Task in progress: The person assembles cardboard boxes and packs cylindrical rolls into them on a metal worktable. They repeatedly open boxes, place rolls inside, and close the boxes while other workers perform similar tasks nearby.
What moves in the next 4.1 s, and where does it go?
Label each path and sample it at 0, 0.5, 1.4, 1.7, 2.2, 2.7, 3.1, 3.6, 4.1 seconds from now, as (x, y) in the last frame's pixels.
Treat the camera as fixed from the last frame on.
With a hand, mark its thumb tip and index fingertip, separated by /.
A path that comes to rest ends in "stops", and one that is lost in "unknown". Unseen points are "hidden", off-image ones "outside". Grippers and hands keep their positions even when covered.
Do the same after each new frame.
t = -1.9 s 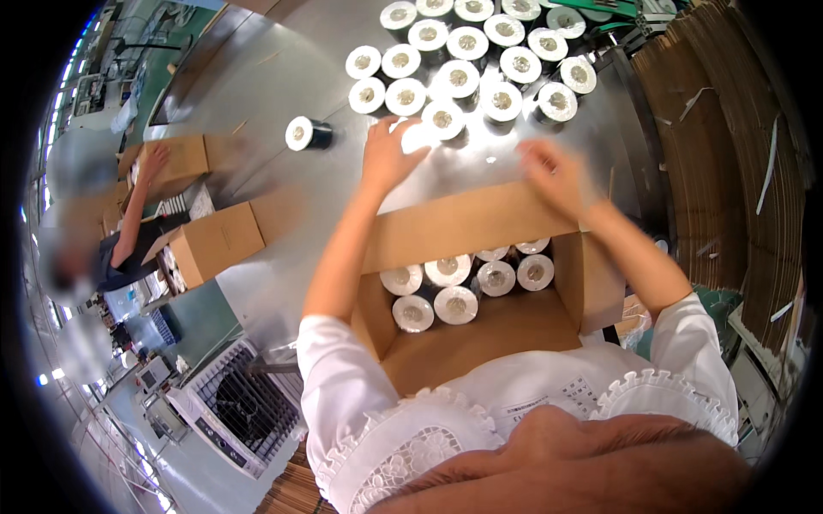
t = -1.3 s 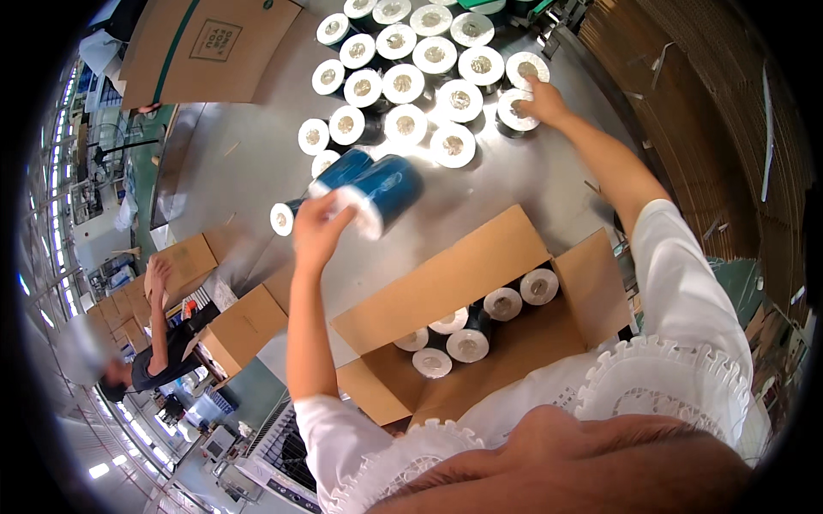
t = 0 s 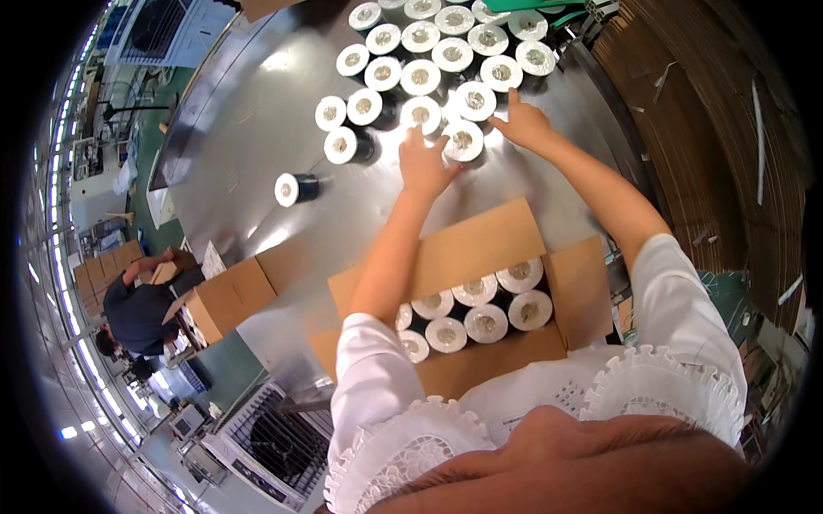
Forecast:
cardboard box: (469, 306) (469, 306) (469, 306) (469, 306) (469, 306) (469, 306) (469, 306) (469, 306) (445, 294)
pair of blue rolls: (441, 128) (430, 148) (388, 354) (380, 354) (380, 354) (380, 354) (380, 354) (380, 354) hidden
pair of blue rolls: (489, 87) (501, 100) (437, 354) (424, 341) stops
pair of blue rolls: (419, 58) (419, 58) (419, 58) (419, 58) (407, 108) (405, 177) (469, 332) (466, 313) (471, 306)
pair of blue rolls: (531, 42) (531, 42) (531, 42) (531, 42) (545, 96) (535, 144) (572, 164) (514, 296) (520, 289)
left hand: (457, 162)/(447, 137) (445, 155)/(433, 140) (397, 370)/(397, 354) (372, 237)/(369, 214) (409, 127)/(416, 110) (378, 203)/(377, 180) (472, 344)/(470, 322) (468, 326)/(472, 303) (409, 370)/(400, 359)
right hand: (495, 122)/(517, 92) (497, 116)/(506, 87) (459, 360)/(438, 335) (454, 293)/(438, 273) (567, 105)/(535, 76) (533, 159)/(527, 128) (587, 203)/(592, 140) (530, 305)/(520, 279) (521, 261)/(526, 260)

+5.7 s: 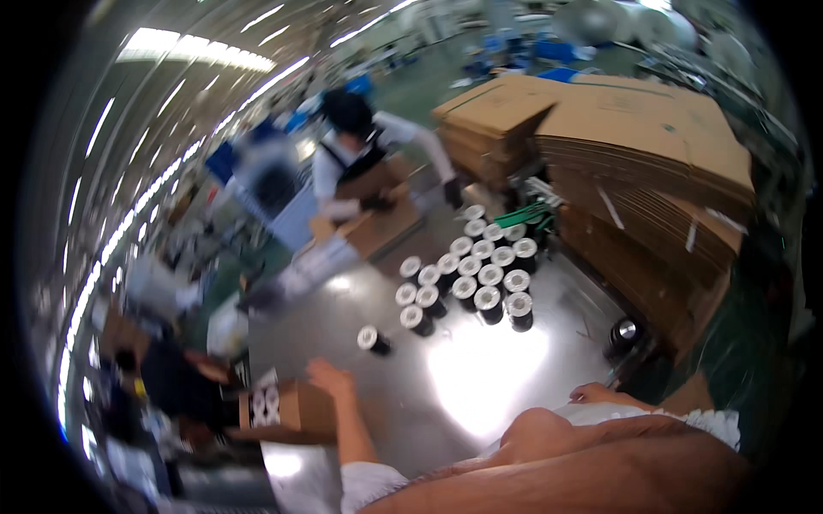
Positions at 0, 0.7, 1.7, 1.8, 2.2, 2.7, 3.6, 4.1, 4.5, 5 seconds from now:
cardboard box: (293, 411) (258, 414) (258, 414) (258, 414) (258, 414) (258, 414) (258, 414) (258, 414) hidden hidden
cardboard box: (643, 122) (672, 125) (406, 453) (424, 466) (449, 433) (440, 449) (497, 401) (492, 362) (546, 358) (593, 340)
left hand: (345, 368)/(324, 356) (565, 156)/(553, 133) (346, 480)/(345, 483) (354, 472)/(355, 474) (384, 440)/(382, 421) (410, 469)/(406, 435) (467, 418)/(462, 421) (467, 387)/(470, 375) (512, 322)/(511, 312) (530, 294)/(523, 286)
right hand: (565, 411)/(566, 402) (603, 402)/(604, 396) (549, 375)/(545, 371) (543, 375)/(543, 366) (556, 369)/(551, 347) (537, 341)/(533, 316) (573, 372)/(595, 353) (507, 378)/(513, 388) (518, 321)/(515, 336) (549, 351)/(546, 358)

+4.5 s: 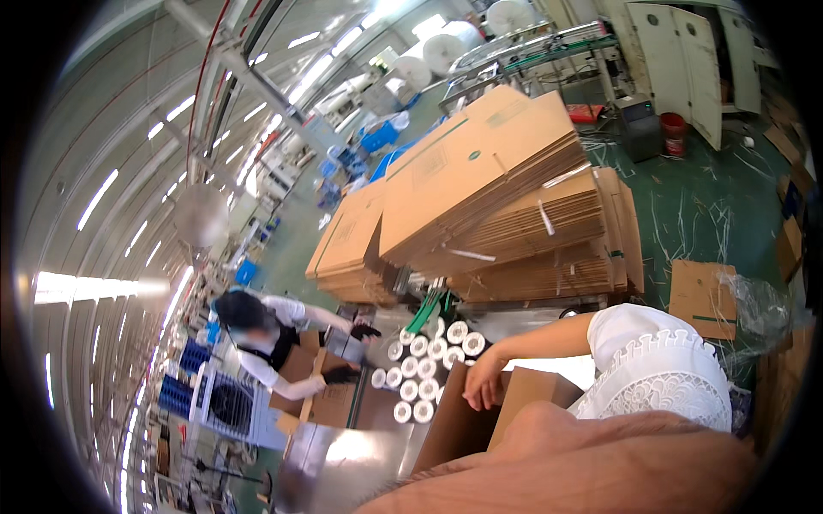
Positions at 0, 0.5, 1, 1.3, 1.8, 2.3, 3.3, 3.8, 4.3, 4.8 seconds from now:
cardboard box: (495, 414) (498, 380) (501, 455) (508, 448) (511, 449) (496, 455) (502, 437) (510, 445) (529, 440) (530, 427)
left hand: (469, 397)/(463, 389) (465, 367)/(457, 365) (468, 426)/(463, 429) (498, 427)/(468, 427) (483, 436)/(454, 439) (438, 504)/outside (487, 502)/(498, 496) (476, 513)/outside (467, 512)/(476, 512) (488, 499)/(483, 503)
right hand: (466, 398)/(477, 406) (500, 403)/(505, 407) (525, 432)/(538, 421) (509, 422)/(518, 414) (483, 410)/(484, 400) (494, 369)/(492, 357) (489, 435)/(480, 436) (465, 510)/outside (538, 361)/(536, 352) (553, 354)/(556, 340)

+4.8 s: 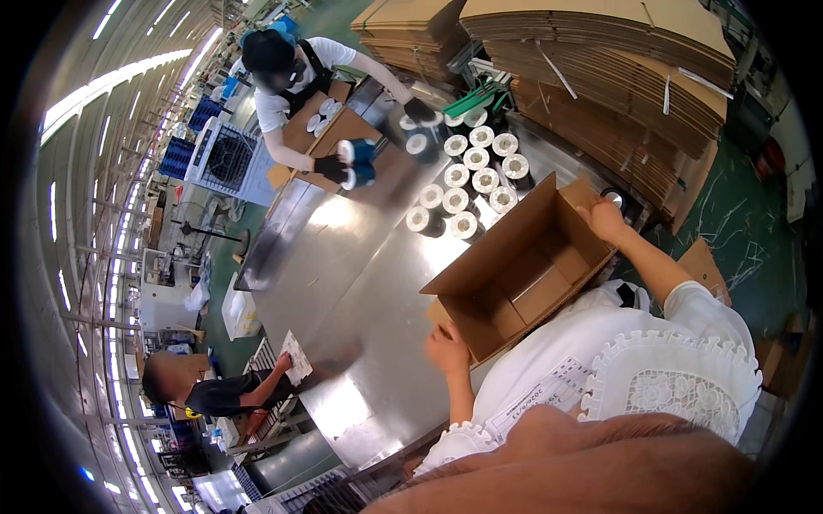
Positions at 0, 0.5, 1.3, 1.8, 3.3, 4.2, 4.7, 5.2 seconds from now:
cardboard box: (521, 272) (503, 276) (509, 281) (518, 287) (523, 315) stops
pair of blue rolls: hidden hidden hidden (486, 225) (490, 239) (478, 335) (459, 314) (459, 314)
pair of blue rolls: hidden hidden hidden (512, 185) (527, 185) (514, 291) (480, 291) (480, 291)
pair of blue rolls: hidden hidden hidden hidden (462, 193) (462, 193) (462, 193) (458, 210)
pair of blue rolls: hidden hidden hidden hidden hidden (453, 186) (453, 186) (484, 208)
left hand: (449, 325)/(442, 326) (426, 302)/(414, 291) (422, 278)/(416, 283) (466, 290)/(456, 280) (504, 242)/(491, 240) (484, 333)/(480, 326) (448, 223)/(449, 210) (461, 213)/(470, 206)
right hand: (583, 218)/(593, 207) (568, 251)/(571, 236) (512, 194)/(520, 192) (530, 238)/(530, 223) (529, 196)/(529, 174) (535, 298)/(513, 285) (460, 251)/(460, 253) (495, 227)/(489, 202)

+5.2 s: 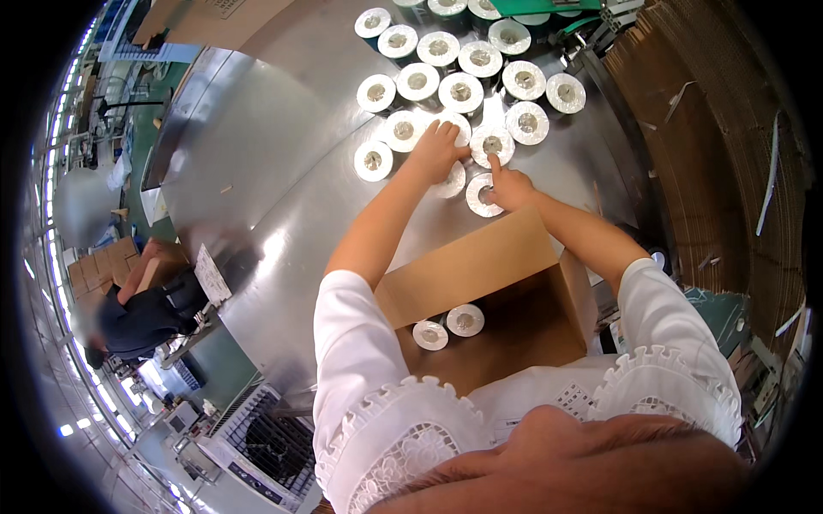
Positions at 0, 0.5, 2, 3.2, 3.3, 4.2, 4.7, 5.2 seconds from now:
pair of blue rolls: (446, 154) (410, 179) (486, 304) stops
pair of blue rolls: (489, 171) (512, 164) (528, 286) stops
pair of blue rolls: hidden (394, 88) (394, 88) (373, 154) (363, 155) (401, 346) stops
pair of blue rolls: (525, 102) (525, 102) (525, 102) (527, 148) (538, 154) (441, 327) stops
pair of blue rolls: hidden hidden (437, 133) (437, 133) (437, 133) (437, 133) (436, 139) (406, 191)
pair of blue rolls: hidden hidden hidden (480, 87) (480, 87) (480, 87) (482, 114) (533, 148)
left hand: (450, 160)/(466, 153) (413, 200)/(414, 175) (490, 326)/(494, 315) (386, 142)/(366, 150) (363, 152)/(347, 156) (414, 346)/(411, 338) (437, 159)/(447, 139) (387, 213)/(381, 187)
right hand: (491, 195)/(493, 153) (524, 179)/(513, 142) (520, 304)/(519, 301) (534, 168)/(520, 132) (545, 173)/(535, 136) (450, 344)/(438, 322) (497, 135)/(481, 98) (552, 169)/(548, 129)

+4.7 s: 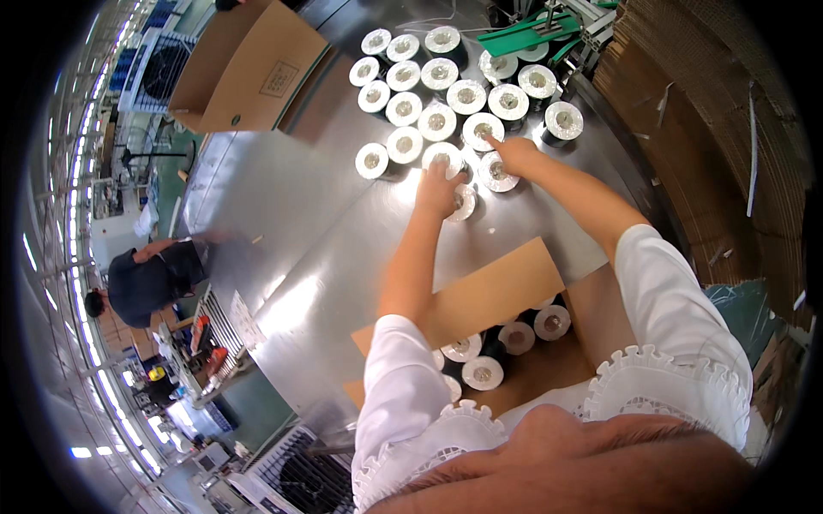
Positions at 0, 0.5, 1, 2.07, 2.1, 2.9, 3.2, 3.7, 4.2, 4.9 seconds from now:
pair of blue rolls: (450, 181) (426, 231) hidden (536, 329) (536, 329) (536, 329) (536, 329) hidden hidden hidden
pair of blue rolls: (491, 152) (541, 177) (531, 362) (578, 309) (578, 309) (578, 309) (578, 309) (578, 309) hidden hidden
pair of blue rolls: hidden (417, 138) (417, 138) (414, 155) (413, 159) (445, 385) stops
pair of blue rolls: (550, 102) (550, 102) (550, 102) (548, 136) (548, 139) (516, 372) (487, 367) stops
pair of blue rolls: hidden hidden hidden (489, 132) (489, 132) (489, 132) (489, 132) (488, 162) (452, 185) (530, 300)
pair of blue rolls: hidden hidden hidden hidden hidden (532, 120) (532, 120) (524, 114) (597, 179) (600, 348)
left hand: (454, 200)/(460, 180) (412, 253)/(404, 230) (517, 347)/(517, 321) (434, 151)/(411, 152) (435, 155)/(413, 156) (456, 398)/(455, 382) (455, 360)/(455, 339) (501, 180)/(496, 155) (453, 199)/(441, 178) (537, 328)/(540, 308)
right hand: (506, 170)/(487, 138) (558, 195)/(549, 158) (558, 378)/(536, 353) (562, 154)/(541, 124) (560, 158)/(541, 127) (538, 392)/(518, 355) (503, 329)/(488, 315) (519, 134)/(523, 98) (603, 193)/(599, 156) (609, 352)/(596, 315)

